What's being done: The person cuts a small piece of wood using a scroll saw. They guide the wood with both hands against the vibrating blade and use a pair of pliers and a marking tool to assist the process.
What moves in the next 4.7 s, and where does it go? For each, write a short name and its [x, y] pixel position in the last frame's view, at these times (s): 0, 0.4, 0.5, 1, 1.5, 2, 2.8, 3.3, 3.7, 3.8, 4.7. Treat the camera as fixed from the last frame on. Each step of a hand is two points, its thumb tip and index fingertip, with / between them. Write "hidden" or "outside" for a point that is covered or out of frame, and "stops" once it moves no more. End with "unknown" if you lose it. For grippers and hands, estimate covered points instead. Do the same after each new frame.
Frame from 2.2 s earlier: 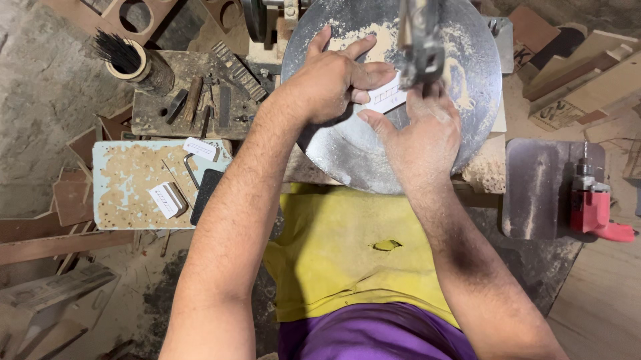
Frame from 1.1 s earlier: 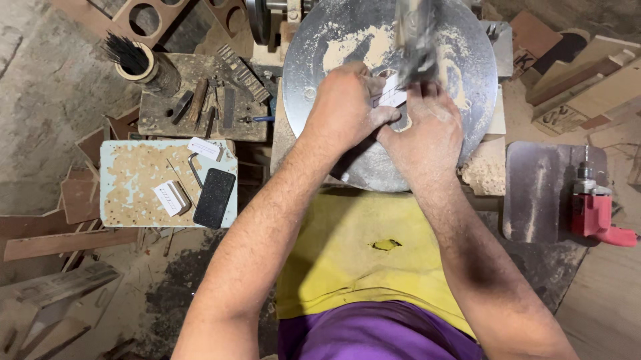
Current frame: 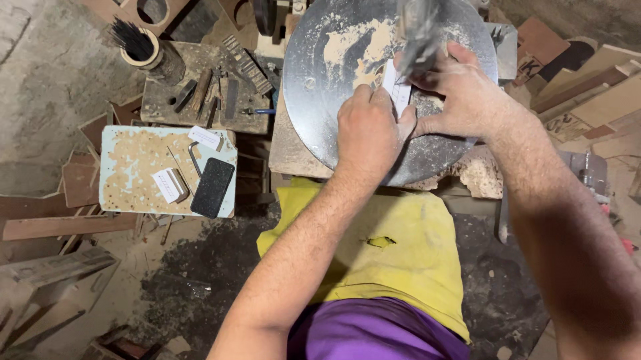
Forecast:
left hand: [410, 112]/[384, 105] [411, 115]/[384, 110] [410, 115]/[383, 110] [402, 115]/[380, 107] [398, 114]/[378, 105] [382, 111]/[380, 88] [387, 112]/[382, 86] [388, 115]/[383, 87] [399, 119]/[377, 110] [405, 119]/[380, 110] [415, 119]/[387, 114]
right hand: [409, 132]/[401, 76] [407, 131]/[399, 78] [407, 132]/[399, 77] [403, 129]/[407, 80] [394, 134]/[410, 82] [375, 142]/[417, 75] [382, 137]/[416, 78] [384, 139]/[413, 82] [396, 146]/[406, 86] [401, 142]/[407, 84] [412, 138]/[406, 86]

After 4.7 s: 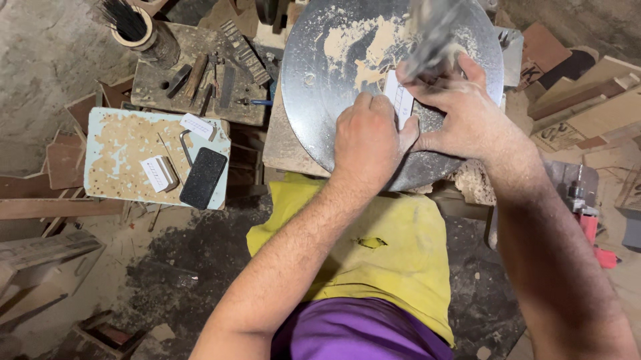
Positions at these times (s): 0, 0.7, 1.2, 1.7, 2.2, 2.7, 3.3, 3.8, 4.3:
small wood block with white paper template: [399, 99] [393, 93] [389, 92] [386, 89] [385, 86] [387, 85] [395, 92] [399, 97] [397, 97]
left hand: [413, 121]/[384, 115] [398, 121]/[376, 109] [381, 119]/[371, 103] [371, 112]/[370, 87] [376, 109]/[371, 83] [376, 106]/[376, 79] [392, 116]/[375, 101] [414, 123]/[389, 111] [400, 125]/[380, 117]
right hand: [408, 140]/[405, 86] [402, 147]/[407, 89] [390, 155]/[405, 81] [386, 150]/[408, 84] [388, 142]/[406, 78] [389, 137]/[408, 73] [406, 109]/[408, 82] [416, 107]/[405, 88] [523, 86]/[535, 56]

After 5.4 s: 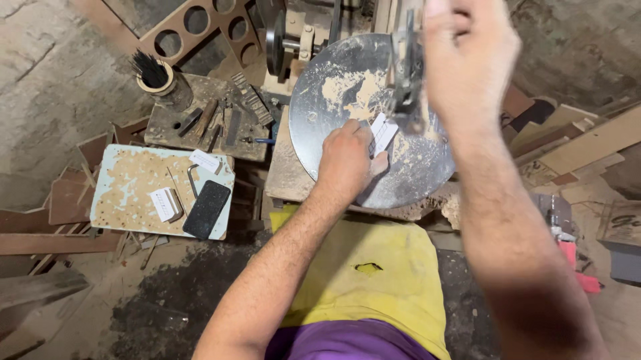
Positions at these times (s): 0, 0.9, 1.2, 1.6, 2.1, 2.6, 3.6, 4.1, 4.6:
small wood block with white paper template: [382, 133] [377, 150] [377, 150] [377, 150] [377, 150] [375, 145] [190, 203] [166, 205] [171, 201]
scroll saw upper arm with metal clamp lever: [409, 65] [423, 57] [437, 51] [433, 42] [437, 44] [463, 12] stops
left hand: [384, 157]/[367, 144] [403, 131]/[381, 101] [406, 115]/[392, 109] [398, 111]/[391, 114] [401, 114]/[391, 111] [396, 170]/[357, 140] [211, 199]/[196, 201] [194, 201]/[166, 206] [236, 160]/[212, 169]
right hand: [442, 6]/[447, 3] [417, 140]/[427, 118] [422, 85]/[463, 58] [400, 55]/[440, 43] [399, 58]/[444, 43] outside/[478, 43] [431, 168]/[437, 168] [446, 175]/[454, 177] [441, 180]/[453, 184]

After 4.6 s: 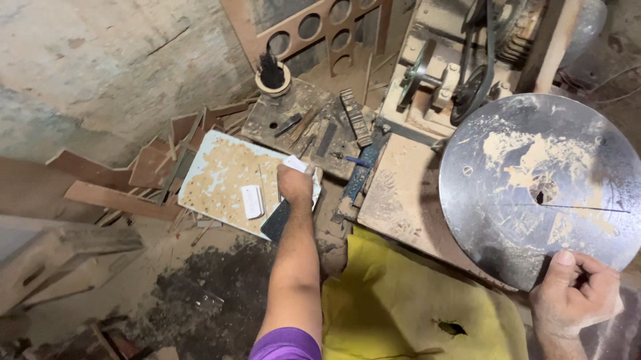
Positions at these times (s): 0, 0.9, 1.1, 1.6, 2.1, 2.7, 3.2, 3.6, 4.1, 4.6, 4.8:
small wood block with white paper template: [294, 164] [489, 239] [565, 271] [623, 261] outside outside [637, 232] [577, 215] [614, 244] stops
left hand: [313, 168]/[287, 169] [472, 252]/[451, 216] [538, 281]/[519, 239] [546, 224]/[541, 195] [601, 203]/[598, 195] [608, 196]/[609, 188] [572, 191]/[576, 187] [528, 172]/[544, 151] [588, 191]/[594, 161] [572, 180]/[580, 148] [582, 182]/[589, 131]
right hand: [561, 261]/[570, 268] [513, 265]/[530, 251] [521, 274]/[529, 239] [619, 258]/[580, 225] [632, 243]/[617, 211] [623, 233]/[626, 204] [591, 233]/[621, 211] [537, 223]/[560, 205] outside [638, 233]/outside outside

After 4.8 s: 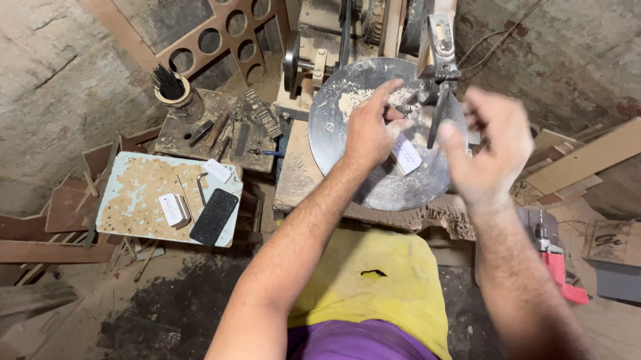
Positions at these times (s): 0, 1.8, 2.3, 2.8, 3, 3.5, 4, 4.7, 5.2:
small wood block with white paper template: [406, 154] [403, 156] [391, 156] [395, 155] stops
scroll saw upper arm with metal clamp lever: [445, 67] hidden [431, 82] stops
left hand: [411, 124]/[402, 84] [425, 176]/[378, 142] [380, 179]/[371, 148] [391, 182]/[374, 155] [392, 182]/[377, 158] [399, 180]/[379, 159] [383, 189]/[385, 128] stops

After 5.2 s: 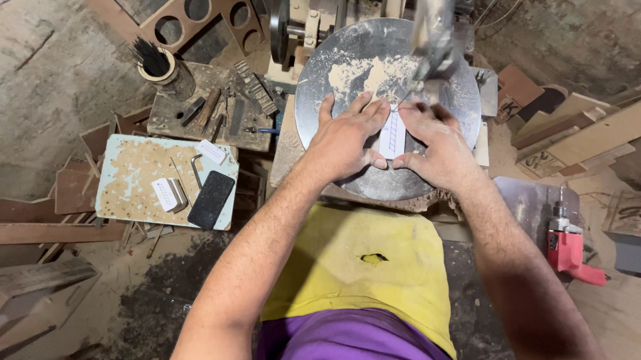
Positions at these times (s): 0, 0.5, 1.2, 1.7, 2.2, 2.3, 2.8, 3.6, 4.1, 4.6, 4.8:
small wood block with white paper template: [393, 134] [392, 134] [392, 133] [392, 131] [393, 127] [393, 125] [393, 124] [395, 118] [393, 116] stops
left hand: [382, 168]/[387, 105] [381, 170]/[390, 104] [384, 169]/[390, 103] [383, 167]/[388, 101] [383, 164]/[388, 100] [383, 163]/[389, 100] [382, 162]/[388, 99] [386, 159]/[390, 92] [386, 156]/[389, 92] [390, 153]/[389, 87] [392, 151]/[389, 87]
right hand: [394, 166]/[400, 114] [391, 167]/[398, 110] [392, 164]/[396, 111] [393, 161]/[397, 112] [392, 158]/[399, 105] [395, 157]/[400, 108] [397, 156]/[402, 109] [398, 151]/[405, 113] [394, 148]/[404, 114] [390, 145]/[403, 104] [385, 144]/[402, 100]

